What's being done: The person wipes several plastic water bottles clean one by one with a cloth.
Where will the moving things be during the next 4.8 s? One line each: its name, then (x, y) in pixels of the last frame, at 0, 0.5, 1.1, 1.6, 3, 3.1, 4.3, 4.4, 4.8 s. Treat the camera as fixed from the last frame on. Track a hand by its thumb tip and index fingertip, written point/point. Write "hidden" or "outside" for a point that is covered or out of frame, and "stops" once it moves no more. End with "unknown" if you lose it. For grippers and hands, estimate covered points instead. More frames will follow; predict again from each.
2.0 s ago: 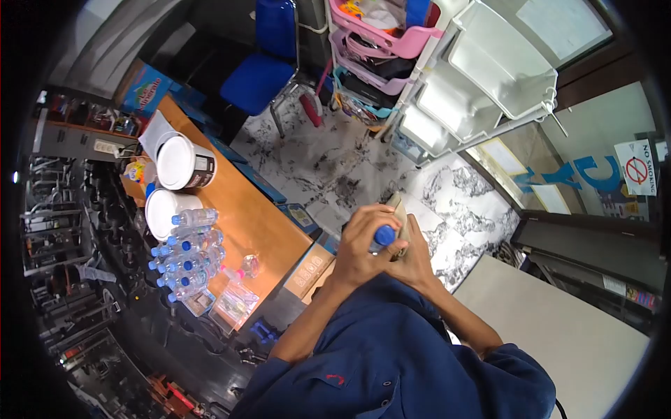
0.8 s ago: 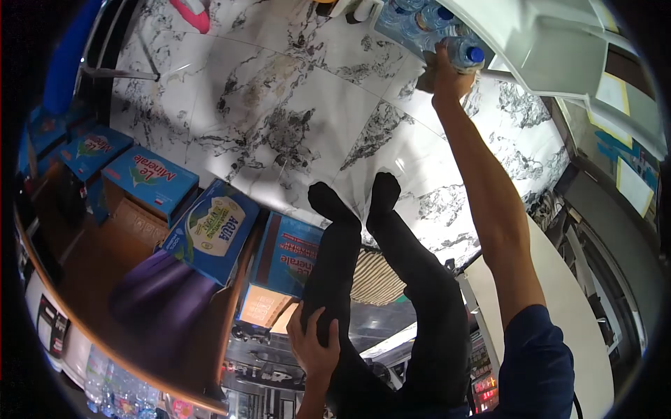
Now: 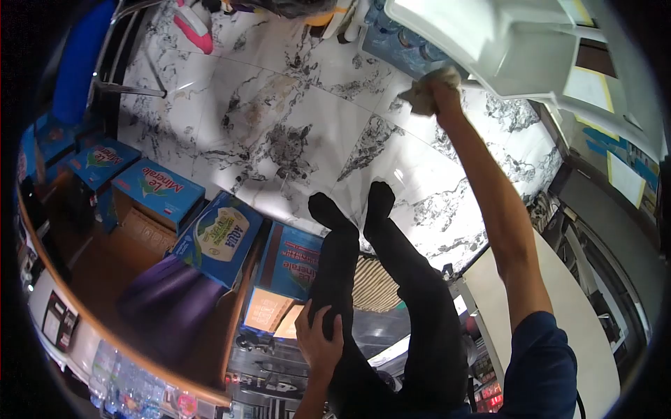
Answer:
beige cloth: (428, 92) (371, 390) hidden hidden hidden hidden hidden hidden hidden
left hand: (339, 318)/(328, 309) (375, 406)/(360, 389) unknown
right hand: (427, 80)/(427, 79) (364, 407)/(395, 367) unknown

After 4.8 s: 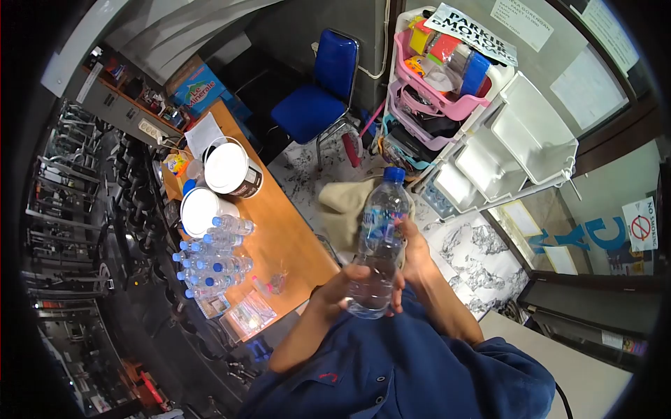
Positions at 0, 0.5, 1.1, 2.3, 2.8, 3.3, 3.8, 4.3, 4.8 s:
beige cloth: (344, 209) (372, 228) (398, 250) (405, 241) (422, 249) (448, 210) (460, 190) (449, 182) (451, 176)
water bottle with dark blue cap: (381, 241) (351, 234) (354, 260) (384, 270) (408, 268) (425, 254) (455, 206) (460, 167) (461, 161)
left hand: (365, 269)/(400, 274) (377, 227)/(368, 190) (344, 276)/(346, 265) (419, 296)/(396, 300) (441, 250)/(429, 257) (485, 249)/(475, 245) (411, 271)/(400, 260) (393, 298)/(370, 284) (392, 297)/(369, 284)
right hand: (402, 222)/(373, 213) (347, 258)/(372, 212) (363, 288)/(388, 235) (398, 235)/(381, 247) (410, 273)/(426, 245) (433, 252)/(439, 230) (455, 204)/(462, 189) (448, 170)/(453, 173) (452, 165)/(455, 164)

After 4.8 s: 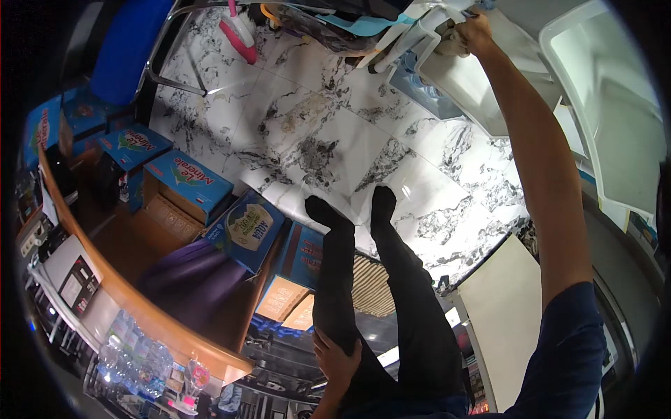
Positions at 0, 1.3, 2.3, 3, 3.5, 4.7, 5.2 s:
left hand: (358, 342)/(314, 330) outside unknown

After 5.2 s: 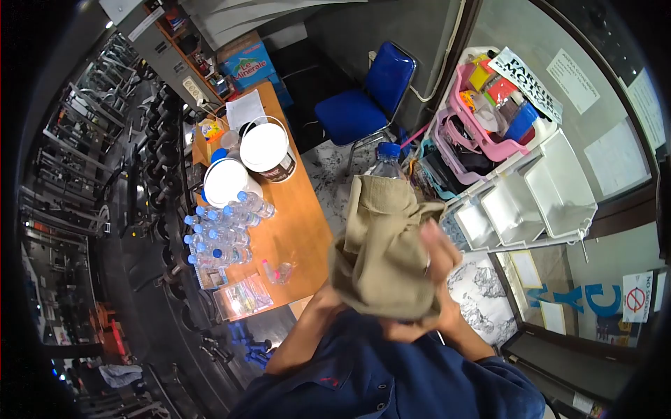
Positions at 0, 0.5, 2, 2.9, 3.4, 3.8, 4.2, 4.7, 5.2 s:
beige cloth: (383, 249) (356, 226) (394, 258) (353, 304) (404, 279) (413, 228) (441, 248) (465, 271) (496, 282)
water bottle with dark blue cap: (385, 178) (336, 160) (356, 252) (388, 262) (385, 228) (409, 260) (416, 255) (454, 268) (482, 287)
left hand: (356, 254)/(382, 233) (364, 242)/(352, 209) (376, 250)/(378, 251) (357, 197)/(365, 206) (379, 190)/(384, 194) (443, 300)/(448, 279) (447, 289)/(448, 280) (445, 284)/(450, 230) (474, 299)/(481, 246)
right hand: (381, 319)/(397, 252) (404, 272)/(417, 213) (357, 307)/(366, 268) (408, 251)/(362, 261) (418, 235)/(400, 238) (426, 218)/(400, 222) (435, 252)/(412, 262) (459, 265)/(452, 268) (484, 283)/(480, 281)

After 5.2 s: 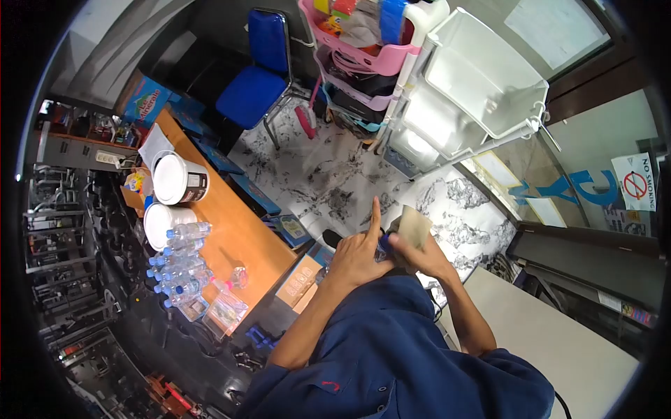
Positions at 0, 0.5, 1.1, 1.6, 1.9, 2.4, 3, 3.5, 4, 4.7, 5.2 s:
beige cloth: (412, 230) (406, 200) (417, 159) (422, 145) (423, 141) (419, 154) (350, 225) (255, 235) (232, 232) (246, 236) (231, 227)
water bottle with dark blue cap: (385, 247) (385, 213) (413, 137) (417, 125) (415, 124) hidden hidden hidden hidden hidden hidden
water bottle with dark blue cap: (195, 284) (195, 284) (195, 284) (195, 284) (195, 284) (195, 284) (195, 284) (195, 284) (195, 284) (193, 282) (193, 257)
left hand: (391, 258)/(371, 195) (388, 240)/(358, 201) (331, 312)/(333, 315) (332, 287)/(335, 292) (337, 286)/(339, 291) (336, 283)/(340, 286) (326, 266)/(324, 261) (186, 258)/(182, 256) (167, 244)/(155, 238) (181, 289)/(173, 288) (176, 277)/(168, 270)
right hand: (389, 240)/(393, 233) (395, 213)/(402, 197) (418, 139)/(424, 151) (421, 124)/(429, 127) (423, 122)/(431, 124) (419, 134)/(428, 132) (359, 199)/(343, 210) (248, 220)/(257, 237) (223, 215)/(236, 214) (236, 219)/(246, 219) (223, 213)/(234, 212)

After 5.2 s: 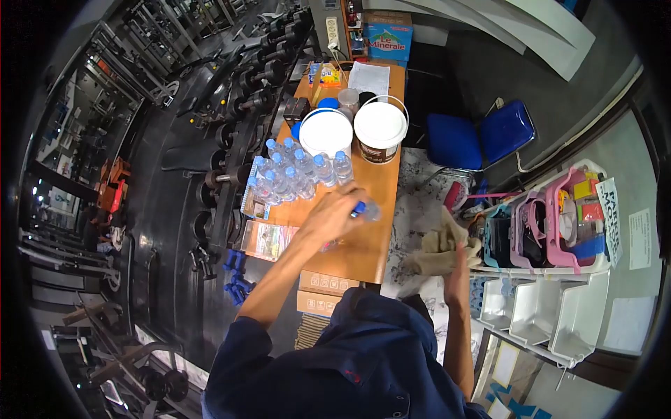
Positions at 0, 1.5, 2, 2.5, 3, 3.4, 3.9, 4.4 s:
beige cloth: (442, 249) (517, 310) (507, 316) (526, 272) (493, 327) (477, 268) (497, 287) (471, 279)
water bottle with dark blue cap: (366, 211) (475, 329) (463, 283) (452, 285) (459, 221) (466, 225) (440, 233) (453, 249)
left hand: (361, 217)/(362, 202) (477, 357)/(473, 357) (469, 326)/(480, 295) (474, 260)/(492, 284) (467, 214)/(486, 236) (466, 241)/(479, 245) (454, 210)/(494, 228) (462, 245)/(469, 247)
right hand: (464, 244)/(448, 241) (544, 320)/(535, 310) (478, 323)/(505, 307) (511, 288)/(531, 262) (469, 336)/(479, 308) (481, 262)/(521, 232) (505, 286)/(500, 262) (445, 285)/(467, 268)

